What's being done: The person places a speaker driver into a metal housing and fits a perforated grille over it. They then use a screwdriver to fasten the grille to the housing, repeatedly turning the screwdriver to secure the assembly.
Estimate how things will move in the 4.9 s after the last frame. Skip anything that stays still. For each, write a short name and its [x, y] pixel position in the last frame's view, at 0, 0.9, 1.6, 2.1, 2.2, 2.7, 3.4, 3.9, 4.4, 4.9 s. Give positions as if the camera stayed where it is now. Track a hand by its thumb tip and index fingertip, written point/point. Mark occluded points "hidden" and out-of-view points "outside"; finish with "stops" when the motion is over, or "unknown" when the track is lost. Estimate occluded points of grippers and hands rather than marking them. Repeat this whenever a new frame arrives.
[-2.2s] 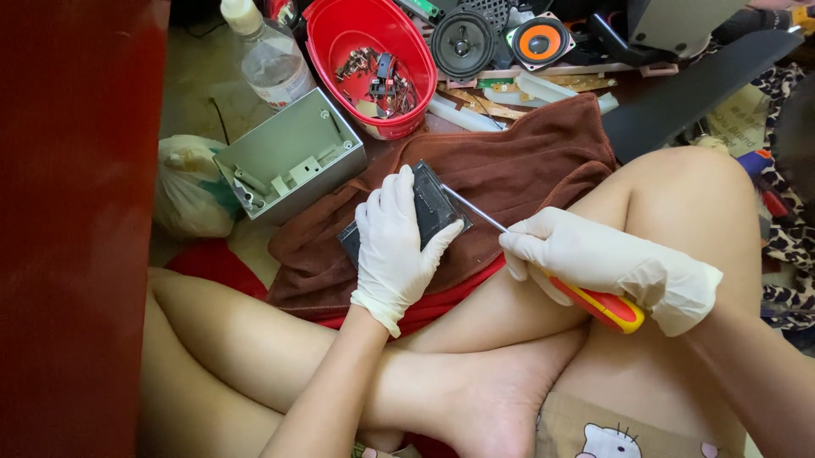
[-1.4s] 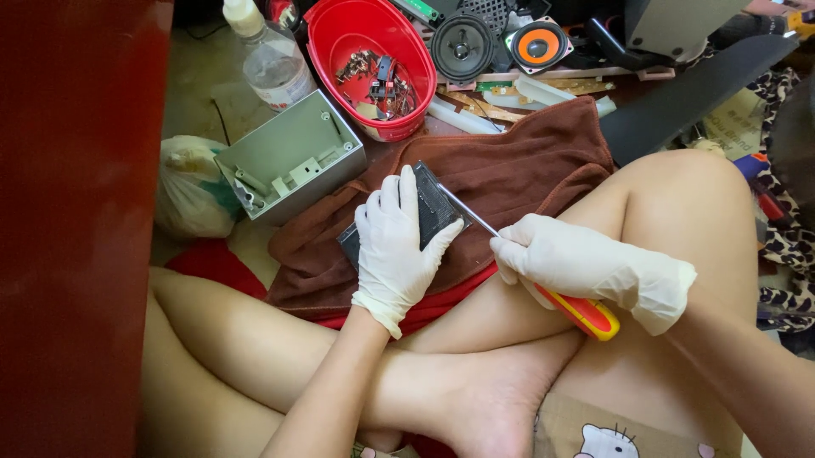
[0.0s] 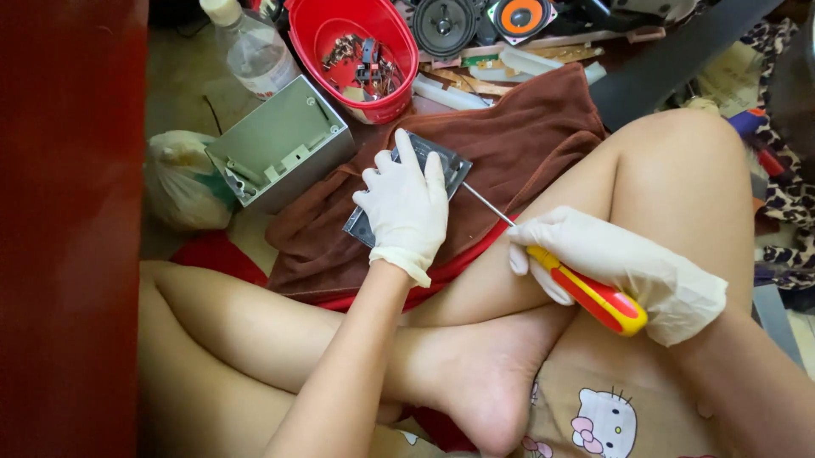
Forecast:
black speaker panel with mesh grille: [409, 195] [409, 197] [403, 192] [405, 202] [405, 204] [406, 201] [414, 204] stops
yellow and red screwdriver: [540, 256] [540, 253] [555, 228] [545, 234] [550, 229] [559, 154] [532, 142] [540, 154] [532, 143] [537, 144]
left hand: [437, 162]/[399, 134] [435, 162]/[405, 139] [420, 154]/[389, 141] [429, 164]/[394, 138] [442, 184]/[394, 141] [432, 204]/[401, 146] [449, 208]/[417, 145] [446, 217]/[423, 150] [447, 215]/[424, 151] [443, 223]/[427, 155]
right hand: [512, 231]/[525, 273] [506, 238]/[520, 273] [519, 196]/[542, 249] [534, 212]/[542, 242] [537, 212]/[541, 240] [517, 172]/[545, 173] [500, 173]/[510, 169] [510, 172]/[547, 181] [506, 171]/[509, 172] [503, 177]/[534, 175]

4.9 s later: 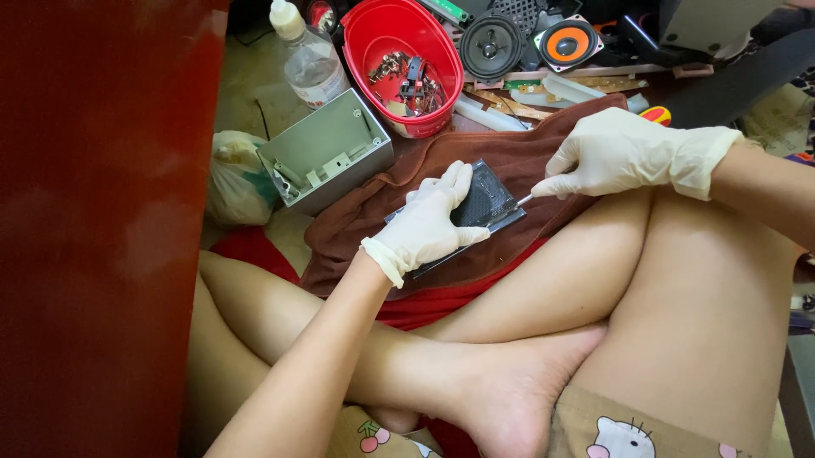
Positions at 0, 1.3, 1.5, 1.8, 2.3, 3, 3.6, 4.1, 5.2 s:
black speaker panel with mesh grille: [456, 219] [461, 217] [463, 220] [464, 220] [459, 216] [462, 219] [461, 219] [462, 220] [473, 213]
yellow and red screwdriver: [583, 165] [600, 167] [607, 174] [610, 173] [652, 147] [636, 217] [639, 230] [634, 237] [735, 163]
left hand: [479, 236]/[469, 167] [497, 224]/[486, 170] [502, 224]/[493, 172] [505, 225]/[496, 169] [484, 207]/[474, 158] [500, 210]/[480, 162] [501, 210]/[479, 160] [496, 209]/[481, 162] [510, 218]/[488, 155]
right hand: [545, 195]/[577, 196] [566, 194]/[587, 187] [579, 198]/[594, 190] [578, 197]/[597, 192] [601, 172]/[639, 165] [562, 221]/[612, 225] [566, 225]/[609, 235] [565, 228]/[607, 250] [641, 145]/[688, 185]

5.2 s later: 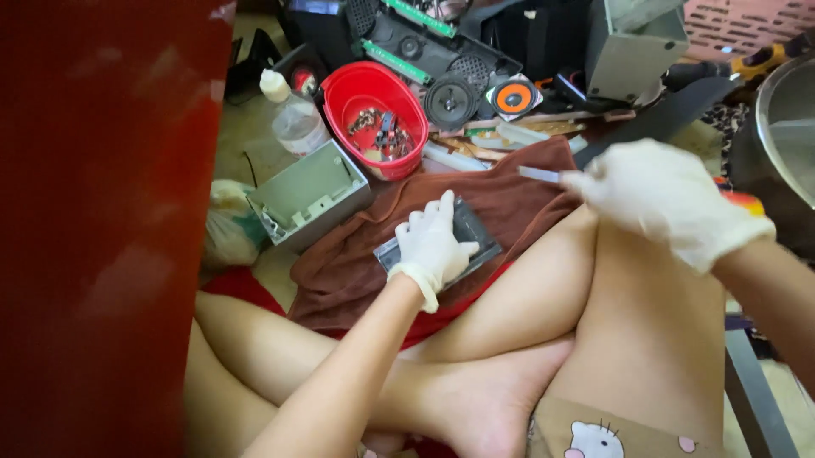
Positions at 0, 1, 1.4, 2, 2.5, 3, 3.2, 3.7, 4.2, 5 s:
black speaker panel with mesh grille: [438, 244] [420, 258] [424, 242] [425, 225] [423, 228] [441, 235] [442, 226] [437, 216] stops
yellow and red screwdriver: [633, 191] [519, 200] stops
left hand: [471, 247]/[448, 194] [411, 285]/[396, 301] [399, 261]/[387, 269] [390, 232]/[385, 234] [383, 240]/[383, 238] [416, 216]/[411, 210] [386, 200]/[377, 197] [445, 212]/[411, 189] [446, 230]/[418, 204] [420, 231]/[416, 209]
right hand: [564, 179]/[604, 210] [417, 257]/[432, 211] [421, 227]/[436, 211] [431, 206]/[444, 206] [418, 211]/[437, 209] [428, 268]/[430, 210] [414, 244]/[425, 199] [421, 197]/[432, 181] [409, 217]/[439, 186] [412, 236]/[433, 174]

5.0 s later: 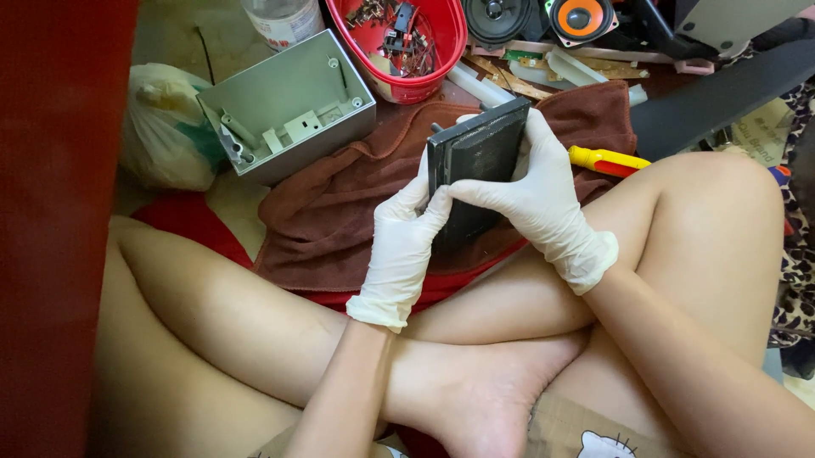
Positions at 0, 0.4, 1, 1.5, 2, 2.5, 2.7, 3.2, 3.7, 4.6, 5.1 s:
black speaker panel with mesh grille: [479, 169] [487, 163] [486, 166] [420, 155] [451, 171] [443, 201] [404, 193] [410, 211] [407, 207] [391, 209] [400, 210]
yellow and red screwdriver: [578, 155] [578, 155] [578, 155] [578, 155] [578, 155] [578, 155] [578, 155] [588, 135] [560, 232] [578, 259] [546, 262]
left hand: [450, 187]/[446, 156] [452, 205]/[450, 155] [443, 218]/[449, 167] [381, 170]/[398, 148] [419, 221]/[405, 198] [421, 269]/[403, 186] [412, 248]/[357, 199] [467, 251]/[338, 162] [448, 258]/[394, 142] [474, 224]/[370, 148] [479, 232]/[378, 156]
right hand: [442, 194]/[483, 113] [450, 205]/[497, 117] [445, 215]/[501, 118] [438, 247]/[470, 103] [496, 231]/[448, 142] [507, 235]/[451, 186] [563, 129]/[572, 122] [594, 147]/[612, 129] [566, 243]/[538, 215] [592, 284]/[568, 240] [559, 286]/[540, 243]

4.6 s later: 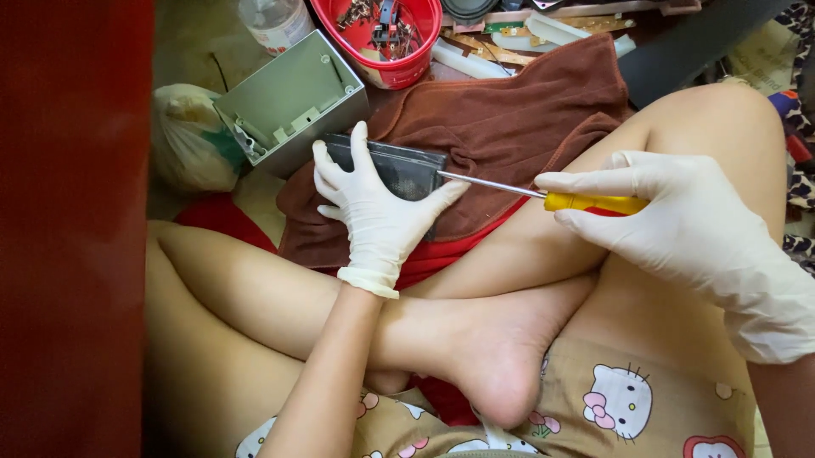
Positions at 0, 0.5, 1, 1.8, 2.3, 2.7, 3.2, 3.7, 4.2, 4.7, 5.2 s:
black speaker panel with mesh grille: [385, 179] [393, 179] [395, 177] [391, 178] [396, 177] [395, 174] [403, 186] [407, 185] stops
yellow and red screwdriver: [556, 200] [530, 209] [544, 202] [531, 216] [520, 217] [569, 199] [578, 192] [573, 198] [581, 200] [582, 199] [580, 190]
left hand: [465, 186]/[360, 125] [472, 193]/[365, 131] [469, 193]/[372, 130] [465, 187]/[366, 135] [466, 191]/[369, 132] [466, 191]/[368, 130] [466, 220]/[391, 134] [473, 220]/[400, 130] [474, 220]/[409, 131] [473, 224]/[420, 134] [470, 225]/[426, 135]
right hand: [574, 223]/[547, 183] [544, 230]/[526, 193] [560, 220]/[540, 187] [552, 229]/[528, 195] [540, 228]/[517, 193] [595, 218]/[570, 183] [606, 211]/[584, 174] [599, 210]/[580, 192] [605, 214]/[589, 188] [605, 215]/[586, 193] [605, 205]/[585, 182]

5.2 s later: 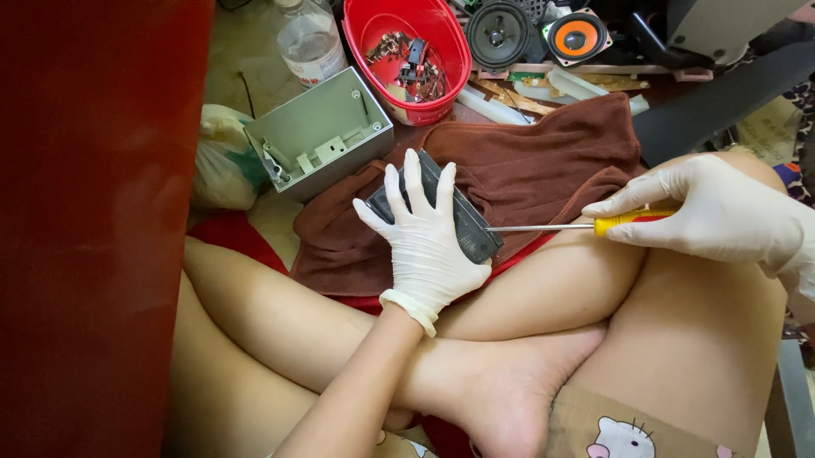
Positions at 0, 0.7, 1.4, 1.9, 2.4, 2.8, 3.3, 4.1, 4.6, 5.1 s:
yellow and red screwdriver: [604, 226] [603, 227] [606, 223] [634, 212] [608, 237] [579, 245] [578, 260] [578, 256] [581, 253] [579, 260]
left hand: [488, 252]/[452, 164] [487, 254]/[456, 166] [488, 256]/[459, 165] [492, 255]/[455, 161] [501, 253]/[426, 160] [497, 246]/[426, 161] [501, 239]/[424, 161] [500, 238]/[423, 157] [503, 240]/[418, 164] [501, 237]/[416, 163]
right hand: [622, 241]/[602, 218] [623, 241]/[600, 218] [627, 243]/[596, 214] [661, 231]/[629, 205] [628, 256]/[605, 230] [596, 261]/[577, 234] [593, 277]/[585, 246] [590, 271]/[577, 242] [593, 271]/[584, 238] [592, 273]/[582, 249]

